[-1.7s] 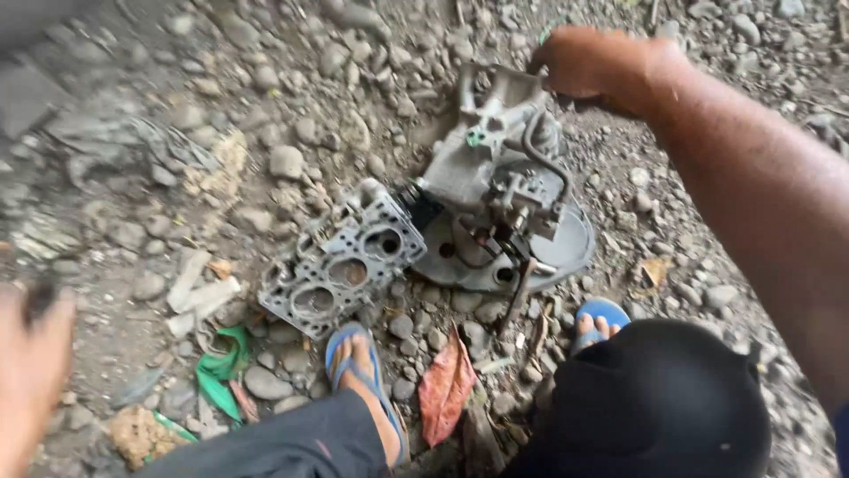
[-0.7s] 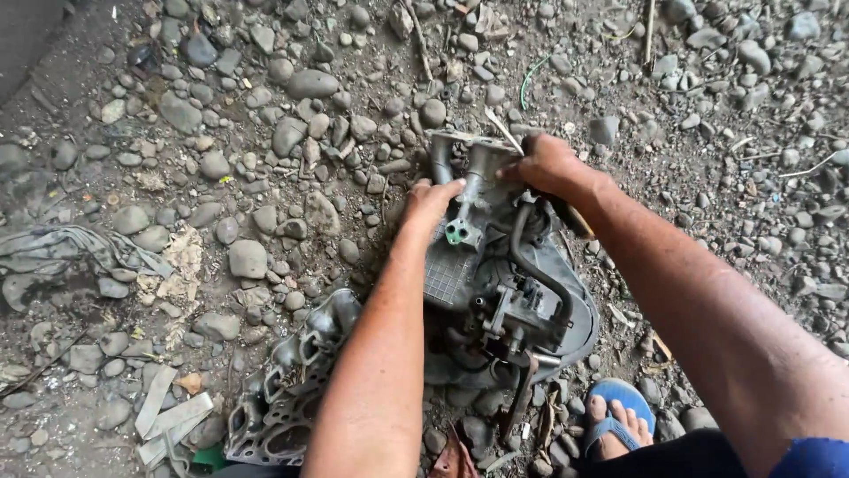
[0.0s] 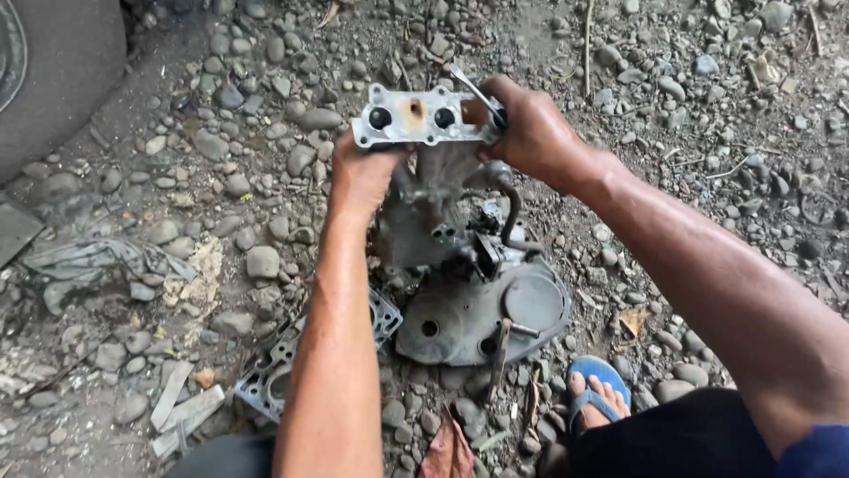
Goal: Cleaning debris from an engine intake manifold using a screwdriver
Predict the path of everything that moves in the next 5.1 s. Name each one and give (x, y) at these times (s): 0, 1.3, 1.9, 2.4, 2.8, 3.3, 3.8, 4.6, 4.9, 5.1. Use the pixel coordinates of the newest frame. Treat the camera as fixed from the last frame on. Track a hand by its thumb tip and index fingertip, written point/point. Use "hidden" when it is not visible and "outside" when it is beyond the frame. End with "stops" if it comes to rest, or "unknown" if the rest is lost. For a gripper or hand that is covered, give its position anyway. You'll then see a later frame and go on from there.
grey metal intake manifold: (435, 179) (393, 159) (381, 158) (392, 163) (386, 164) (376, 166) (366, 168) stops
screwdriver with black and orange handle: (488, 106) (421, 95) (395, 155) hidden hidden hidden hidden (485, 247) (474, 237) (477, 249)
left hand: (416, 147)/(397, 116) (352, 109)/(308, 69) (352, 103)/(337, 90) (360, 116)/(338, 94) (353, 115)/(343, 117) (343, 105)/(335, 129) (304, 106)/(314, 108) (300, 98)/(315, 120) (298, 97)/(311, 123) (300, 99)/(309, 132)
right hand: (481, 142)/(475, 104) (423, 130)/(416, 98) (401, 173)/(402, 167) (441, 168)/(381, 110) (444, 185)/(382, 133) (435, 179)/(372, 139) (415, 173)/(369, 144) (417, 180)/(373, 148) (407, 165)/(367, 133) (409, 168)/(367, 136)

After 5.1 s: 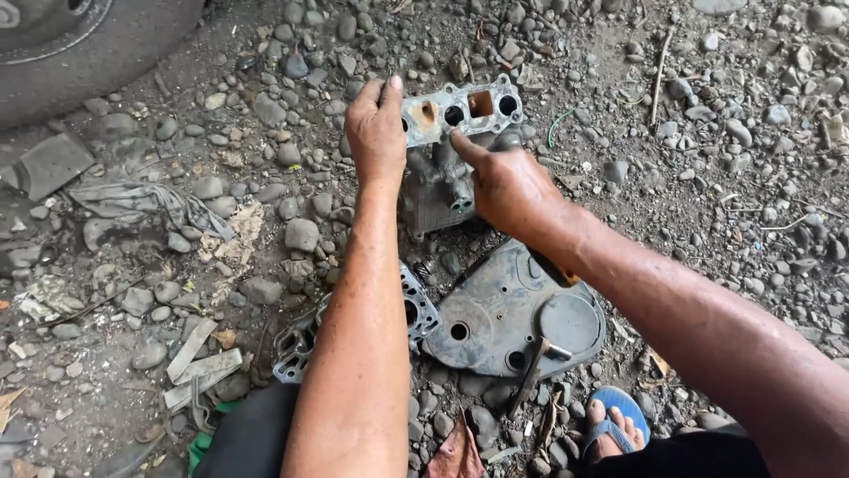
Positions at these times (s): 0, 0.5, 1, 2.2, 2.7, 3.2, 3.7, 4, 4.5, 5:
grey metal intake manifold: (444, 157) (446, 158) (445, 158) (474, 144) (473, 143) (470, 141) (472, 142) (468, 139) (468, 141) (469, 146)
screwdriver with black and orange handle: (544, 259) (526, 243) (531, 259) (481, 271) (488, 268) (494, 266) (501, 263) (496, 259) (495, 260) (496, 273)
left hand: (392, 77)/(392, 111) (395, 76)/(395, 113) (376, 80)/(414, 91) (384, 86)/(428, 88) (386, 81)/(427, 85) (379, 85)/(423, 91) (383, 92)/(426, 102) (376, 88)/(423, 97) (382, 91)/(422, 99) (384, 90)/(429, 101)
right hand: (490, 165)/(451, 126) (494, 159)/(456, 114) (470, 177)/(446, 140) (438, 170)/(432, 127) (446, 172)/(431, 134) (440, 170)/(428, 133) (444, 168)/(430, 130) (442, 173)/(432, 136) (432, 172)/(421, 137) (459, 159)/(449, 119)

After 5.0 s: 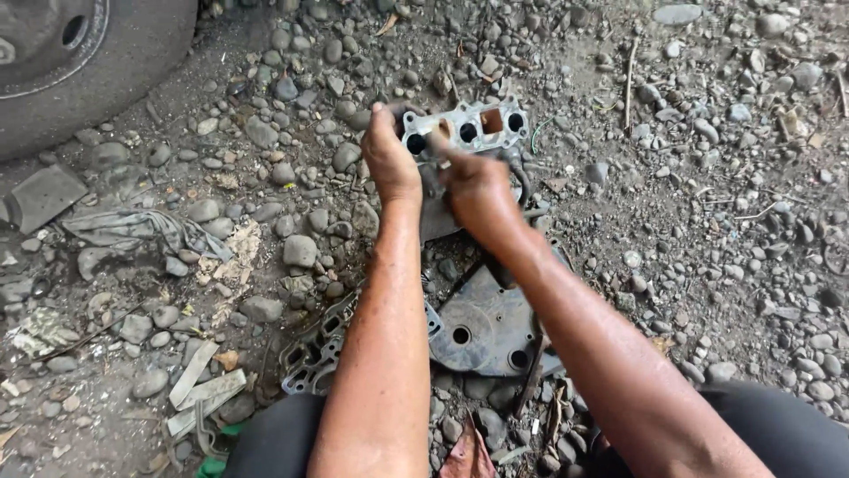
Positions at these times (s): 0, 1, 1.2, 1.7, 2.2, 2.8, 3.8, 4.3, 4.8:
grey metal intake manifold: (463, 147) (462, 144) (467, 142) (466, 143) (445, 161) (443, 140) (435, 145) (441, 154) (450, 154)
screwdriver with black and orange handle: (496, 266) (488, 257) (489, 250) (484, 252) (485, 237) (419, 160) (466, 247) (398, 183) (402, 181)
left hand: (382, 100)/(424, 108) (379, 92)/(411, 96) (386, 94)/(418, 98) (379, 96)/(415, 99) (388, 98)/(418, 100) (390, 95)/(393, 97) (370, 106)/(371, 101) (378, 109)/(378, 103) (376, 103)/(390, 107)
right hand: (454, 161)/(443, 124) (451, 148)/(446, 112) (431, 170)/(424, 139) (425, 173)/(414, 141) (464, 166)/(459, 132) (426, 167)/(422, 165) (412, 181)/(407, 186) (400, 191)/(406, 198) (412, 188)/(412, 196)

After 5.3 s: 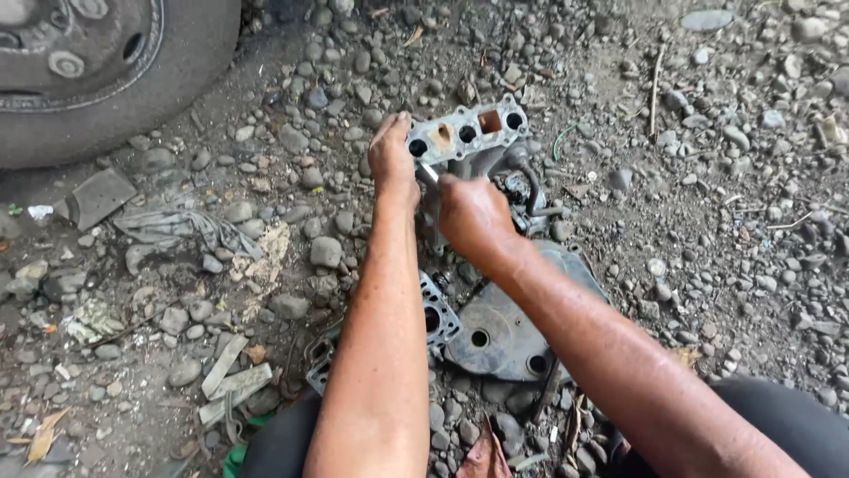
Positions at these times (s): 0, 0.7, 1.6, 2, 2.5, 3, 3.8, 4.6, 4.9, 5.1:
grey metal intake manifold: (472, 162) (464, 165) (471, 159) (475, 166) (468, 167) (467, 175) (462, 182) (475, 186) stops
screwdriver with black and orange handle: (436, 179) (440, 182) (494, 255) (440, 185) (467, 175) (528, 248) (543, 245) (544, 225) (558, 221) (563, 217)
left hand: (404, 116)/(413, 119) (403, 121)/(412, 126) (408, 117)/(418, 120) (410, 113)/(423, 119) (408, 117)/(416, 123) (406, 117)/(415, 122) (417, 122)/(417, 131) (432, 127)/(431, 134) (437, 124)/(435, 133) (440, 126)/(438, 132)
right hand: (448, 196)/(448, 198) (444, 198)/(442, 206) (443, 199)/(440, 204) (458, 196)/(454, 198) (473, 194)/(473, 199) (494, 180)/(488, 187) (506, 179)/(498, 182) (547, 153)/(545, 156) (527, 158)/(532, 157) (527, 156)/(537, 148)

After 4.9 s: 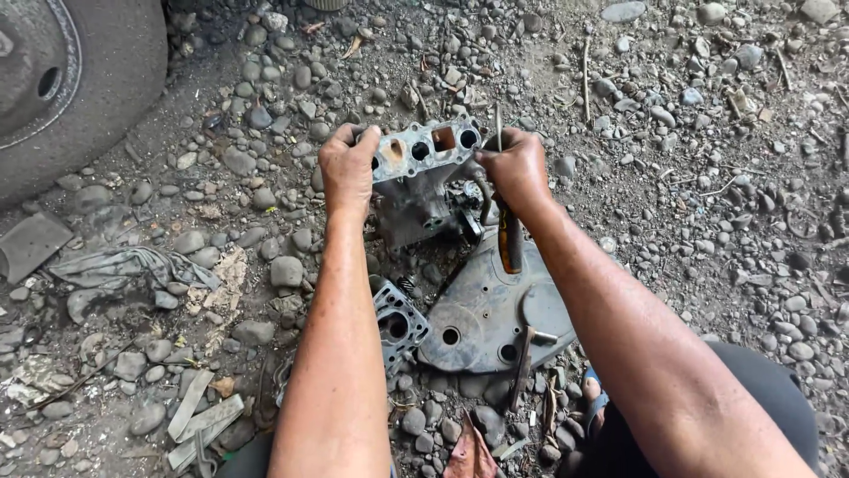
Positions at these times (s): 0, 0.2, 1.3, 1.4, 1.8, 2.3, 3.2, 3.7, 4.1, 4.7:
grey metal intake manifold: (424, 186) (426, 184) (427, 187) (410, 180) (420, 188) (426, 194) (423, 196) (421, 199) (428, 215) (449, 207)
screwdriver with black and orange handle: (507, 212) (512, 208) (492, 140) (454, 155) (496, 209) (507, 211) (595, 203) (447, 153) (559, 181) (475, 183)
left hand: (377, 131)/(376, 139) (380, 132)/(379, 139) (351, 139)/(347, 148) (350, 131)/(343, 144) (365, 136)/(361, 138) (375, 138)/(376, 139) (367, 144)/(369, 152) (379, 149)/(376, 157) (407, 166)/(393, 176) (427, 147)/(414, 162)
right hand: (469, 155)/(475, 154) (470, 153)/(478, 145) (479, 176)/(477, 168) (470, 177)/(469, 168) (457, 147)/(468, 147) (470, 157)/(467, 160) (543, 148)/(565, 161) (451, 173)/(463, 181) (463, 191)/(474, 201) (482, 193)/(495, 206)

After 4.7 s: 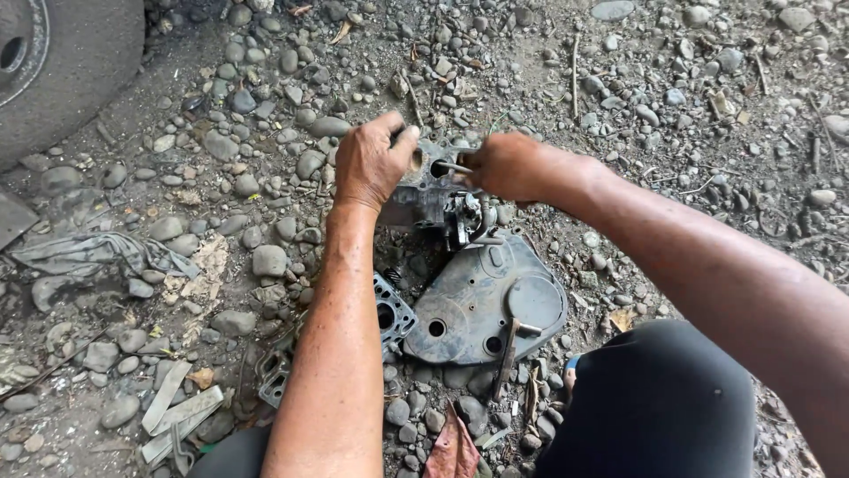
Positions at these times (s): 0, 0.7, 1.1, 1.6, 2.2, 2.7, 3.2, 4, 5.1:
grey metal intake manifold: (438, 194) (424, 189) (432, 187) (433, 187) (434, 189) (427, 203) (428, 197) (446, 159) (434, 180)
screwdriver with black and orange handle: (464, 170) (503, 196) (501, 144) (545, 90) (411, 101) (374, 104) (363, 94) (403, 22) (367, 33)
left hand: (417, 132)/(404, 147) (413, 115)/(412, 127) (409, 104)/(407, 125) (339, 93)/(398, 116) (389, 95)/(398, 120) (390, 109)/(401, 106) (379, 117)/(389, 112) (372, 47)/(401, 65) (332, 149)/(338, 158)
right hand: (471, 179)/(483, 193) (440, 167)/(438, 164) (525, 174)/(508, 159) (559, 92)/(572, 45) (417, 96)/(406, 74) (364, 119)/(350, 77) (362, 106)/(347, 75) (386, 57)/(379, 2) (358, 74)/(349, 29)

